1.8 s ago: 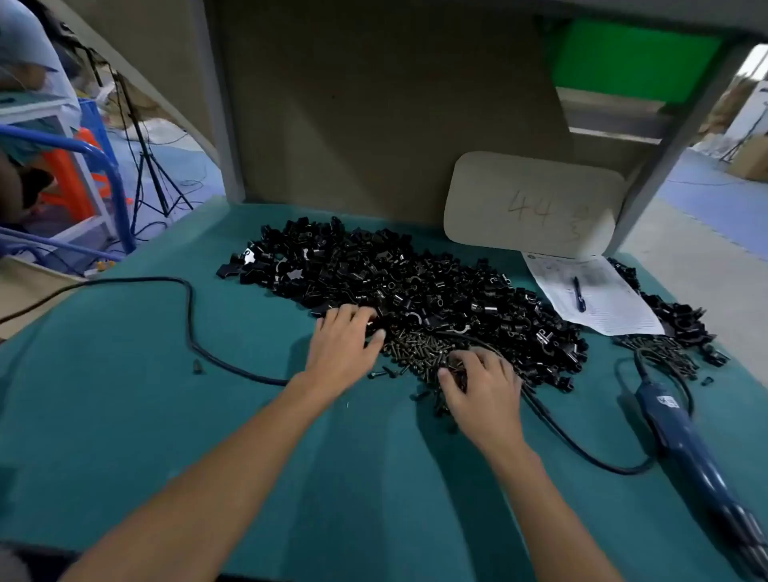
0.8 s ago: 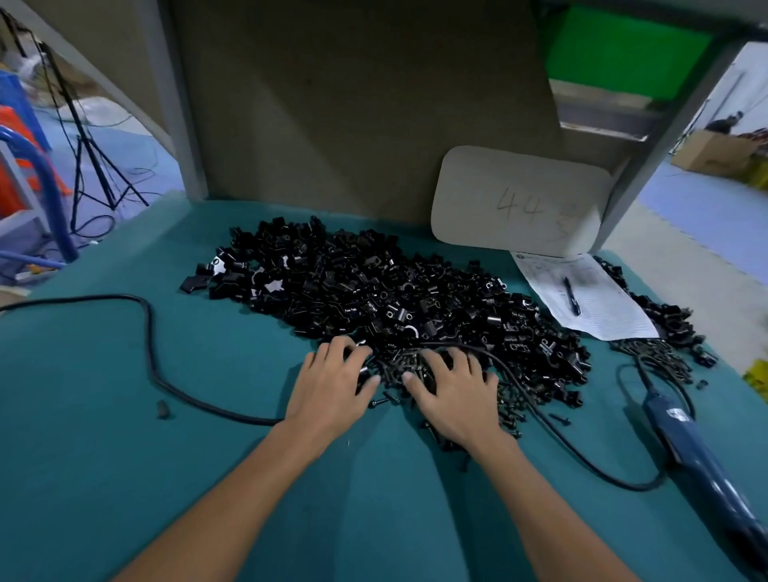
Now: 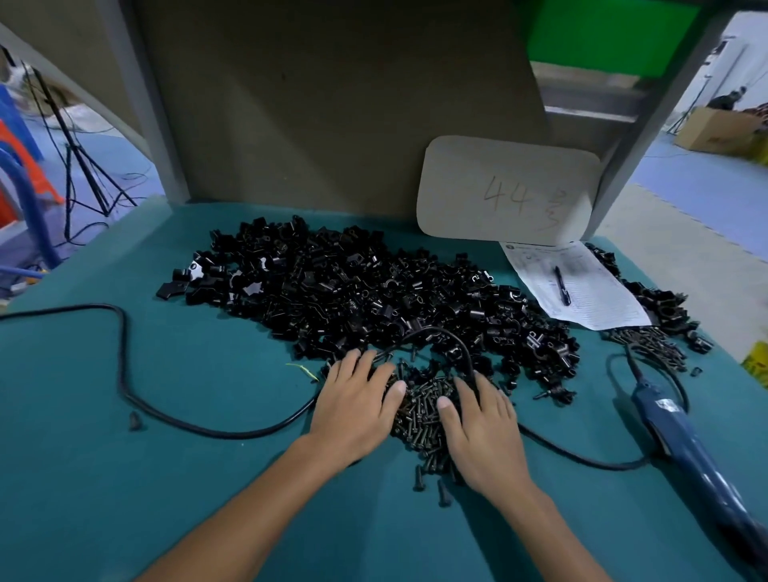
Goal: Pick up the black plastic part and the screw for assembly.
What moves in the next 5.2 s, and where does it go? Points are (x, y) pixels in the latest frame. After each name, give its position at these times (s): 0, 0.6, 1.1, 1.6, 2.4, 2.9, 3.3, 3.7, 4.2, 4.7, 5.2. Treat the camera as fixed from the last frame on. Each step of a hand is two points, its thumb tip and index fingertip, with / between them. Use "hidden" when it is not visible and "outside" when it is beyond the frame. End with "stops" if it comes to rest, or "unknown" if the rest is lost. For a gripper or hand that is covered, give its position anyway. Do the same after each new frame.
black plastic clamp body: hidden hidden (360, 342) (353, 325) (372, 404) (385, 397) (378, 398) (370, 402) (368, 403) (368, 406) (361, 407)
black plastic clamp cap: hidden hidden hidden (433, 365) (389, 400) (396, 389) (391, 390) (383, 394) (381, 394) (381, 396) hidden
pile of dark screws: (422, 418) (416, 442) stops
left hand: (398, 380)/(390, 362) (354, 356)/(364, 340) (364, 341)/(366, 332) (340, 314)/(357, 309) (376, 388)/(383, 378) (382, 396)/(388, 377) (394, 407)/(391, 380) (389, 413)/(386, 381) (386, 410)/(382, 379) (388, 413)/(381, 383) (390, 415)/(381, 378)
right hand: (446, 398)/(457, 374) (462, 326)/(452, 321) (445, 346)/(442, 336) (440, 365)/(435, 361) (391, 397)/(400, 374) (398, 400)/(402, 377) (400, 397)/(389, 382) (392, 400)/(385, 382) (389, 402)/(383, 382) (394, 397)/(397, 394) (422, 415)/(424, 413)

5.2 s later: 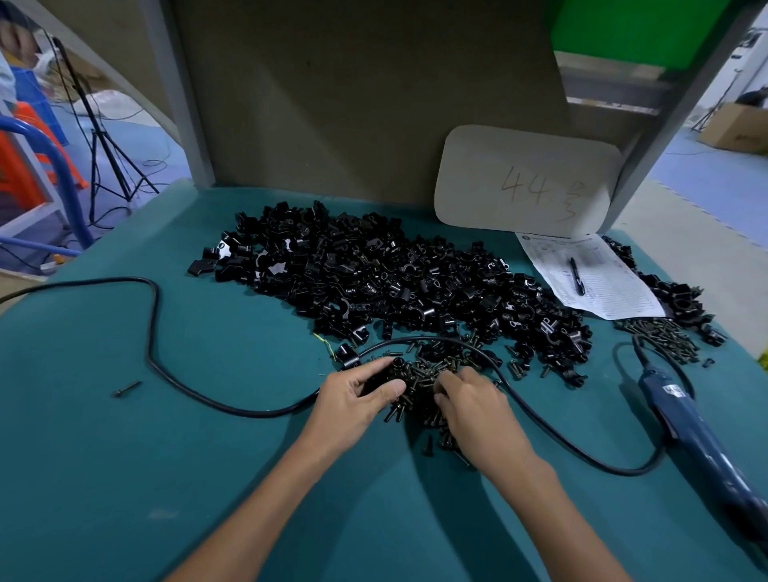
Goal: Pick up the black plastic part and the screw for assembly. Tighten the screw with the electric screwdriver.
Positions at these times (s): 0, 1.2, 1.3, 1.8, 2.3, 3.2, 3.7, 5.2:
blue electric screwdriver: (698, 442) (698, 442) (698, 442) (698, 442) (698, 442) (707, 385) (532, 358) (518, 370)
right hand: (438, 390)/(440, 389) (410, 373)/(403, 369) (413, 374)/(406, 370) (418, 372)/(413, 363) (420, 366)/(421, 381) (727, 357)/(681, 370) (573, 338)/(536, 339) (552, 354)/(519, 344)

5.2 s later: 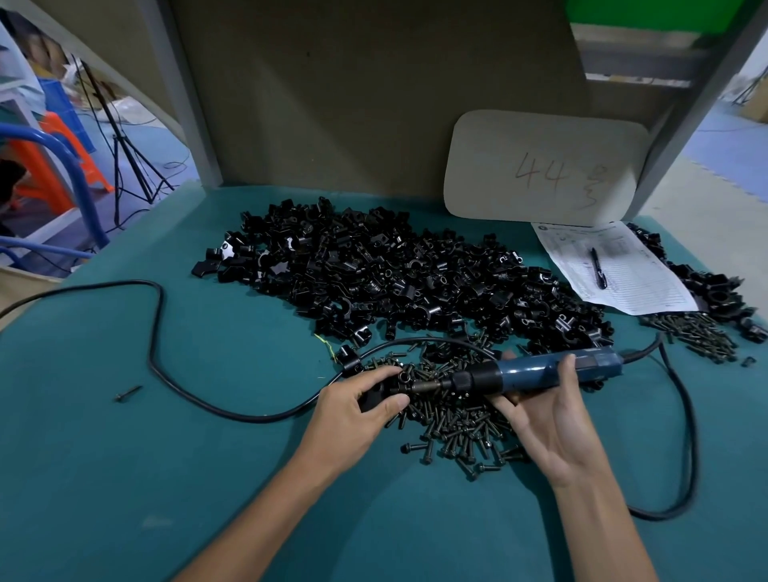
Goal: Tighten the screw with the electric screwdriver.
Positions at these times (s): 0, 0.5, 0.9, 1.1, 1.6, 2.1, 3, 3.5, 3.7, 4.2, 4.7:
blue electric screwdriver: (528, 373) (527, 374) (524, 375) (524, 373) (536, 360) (627, 400) (601, 424) stops
black plastic clamp body: (380, 394) (382, 392) (382, 392) (381, 389) (372, 382) (357, 363) (375, 353) (391, 361) (393, 349) (402, 342) (386, 374)
dark metal screw: hidden hidden hidden hidden hidden hidden hidden (426, 363) (443, 355) (465, 361) (405, 379)
left hand: (409, 396)/(405, 363) (410, 397)/(407, 364) (409, 399)/(407, 365) (408, 392)/(398, 359) (393, 377)/(396, 374) (396, 377)/(372, 352) (391, 347)/(391, 353) (407, 360)/(397, 337) (409, 344)/(397, 325) (415, 344)/(405, 321) (393, 375)/(378, 359)
right hand: (566, 356)/(530, 344) (562, 357)/(526, 346) (562, 356)/(524, 348) (562, 356)/(518, 348) (582, 352)/(539, 333) (592, 398)/(623, 398) (418, 386)/(415, 383) (441, 357)/(431, 348) (451, 353)/(448, 341) (476, 363)/(477, 348) (414, 383)/(414, 370)

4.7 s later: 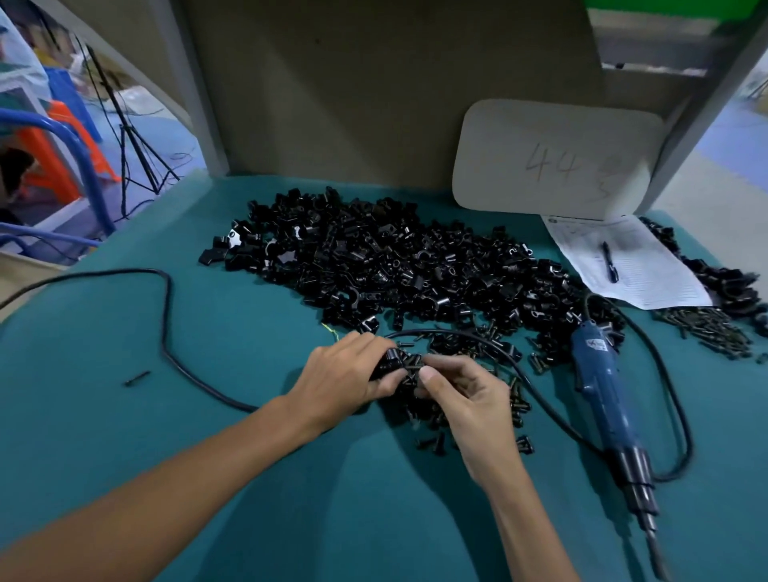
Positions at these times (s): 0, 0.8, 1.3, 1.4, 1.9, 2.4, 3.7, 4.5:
blue electric screwdriver: (614, 418) (614, 418) (614, 418) (614, 418) (609, 401) (569, 346) (527, 353) (523, 354)
black plastic clamp body: (395, 364) (397, 373) (399, 381) (399, 382) (400, 382) (397, 382) (393, 394) (393, 392)
dark metal screw: (414, 368) (422, 370) (414, 376) (410, 377) (413, 380) (412, 380) (405, 391) (403, 388)
left hand: (402, 364)/(386, 349) (414, 380)/(396, 362) (416, 385)/(396, 367) (416, 386)/(396, 368) (418, 384)/(399, 367) (416, 386)/(397, 369) (413, 394)/(391, 381) (413, 390)/(387, 382)
right hand: (423, 373)/(423, 359) (433, 375)/(431, 364) (421, 376)/(415, 375) (417, 371)/(419, 386) (572, 409)/(618, 373) (619, 293)/(589, 308) (544, 316)/(532, 323) (544, 317)/(532, 322)

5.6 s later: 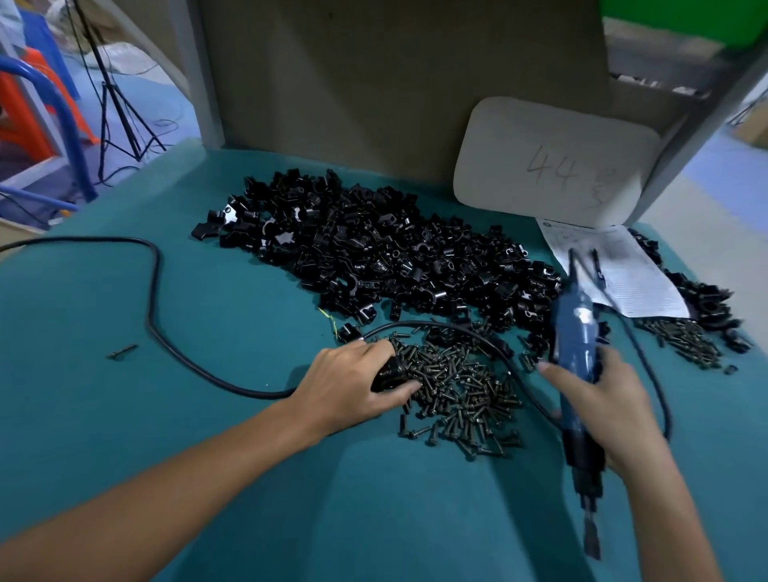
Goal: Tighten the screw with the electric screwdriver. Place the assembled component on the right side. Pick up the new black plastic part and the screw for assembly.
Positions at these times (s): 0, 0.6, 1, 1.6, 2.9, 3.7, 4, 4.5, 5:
blue electric screwdriver: (578, 378) (539, 412) stops
black plastic clamp body: (390, 373) (400, 372) (607, 386) outside outside hidden hidden hidden hidden
black plastic clamp cap: hidden hidden hidden hidden (446, 296) (467, 327) (467, 326) (455, 330) (446, 333)
left hand: (416, 380)/(382, 367) (381, 378)/(383, 356) (411, 385)/(389, 334) (382, 368)/(369, 333) (373, 306)/(364, 289) (338, 254)/(338, 251) (344, 256)/(353, 255) (350, 185)/(319, 180) (339, 232)/(328, 225)
right hand: (536, 366)/(563, 359) (384, 376)/(394, 348) (569, 382)/(588, 377) outside (444, 304)/(445, 286) (482, 322)/(472, 319) (478, 326)/(467, 322) (461, 336)/(456, 329) (453, 336)/(445, 329)

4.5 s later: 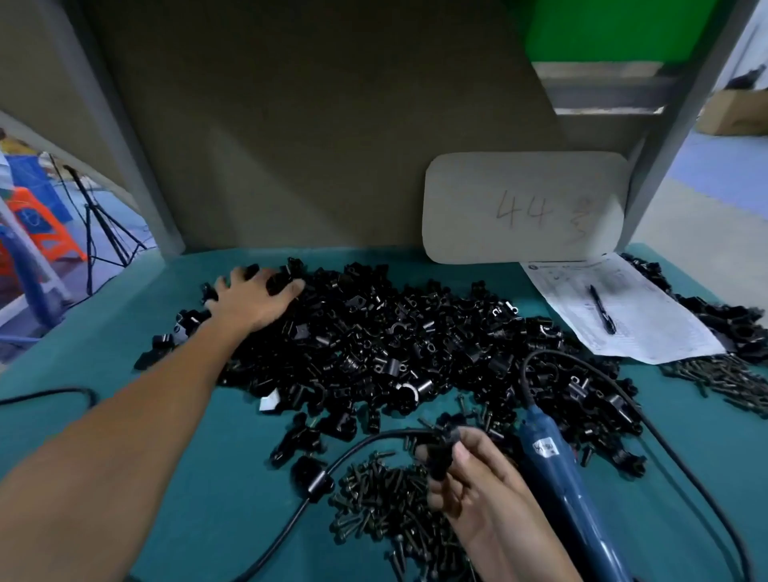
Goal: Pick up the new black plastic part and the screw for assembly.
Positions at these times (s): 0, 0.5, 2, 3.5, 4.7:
black plastic clamp cap: (440, 454) (430, 457) (458, 455) (415, 493) (400, 477)
black plastic clamp body: hidden hidden (346, 466) (375, 494) (373, 499)
left hand: (303, 278)/(274, 274) (299, 333)/(289, 322) (370, 450)/(383, 431) (401, 495)/(389, 453) (410, 505)/(395, 457)
right hand: (450, 459)/(441, 453) (440, 461)/(428, 452) (436, 456)/(429, 428) (423, 480)/(397, 447) (412, 480)/(390, 462)

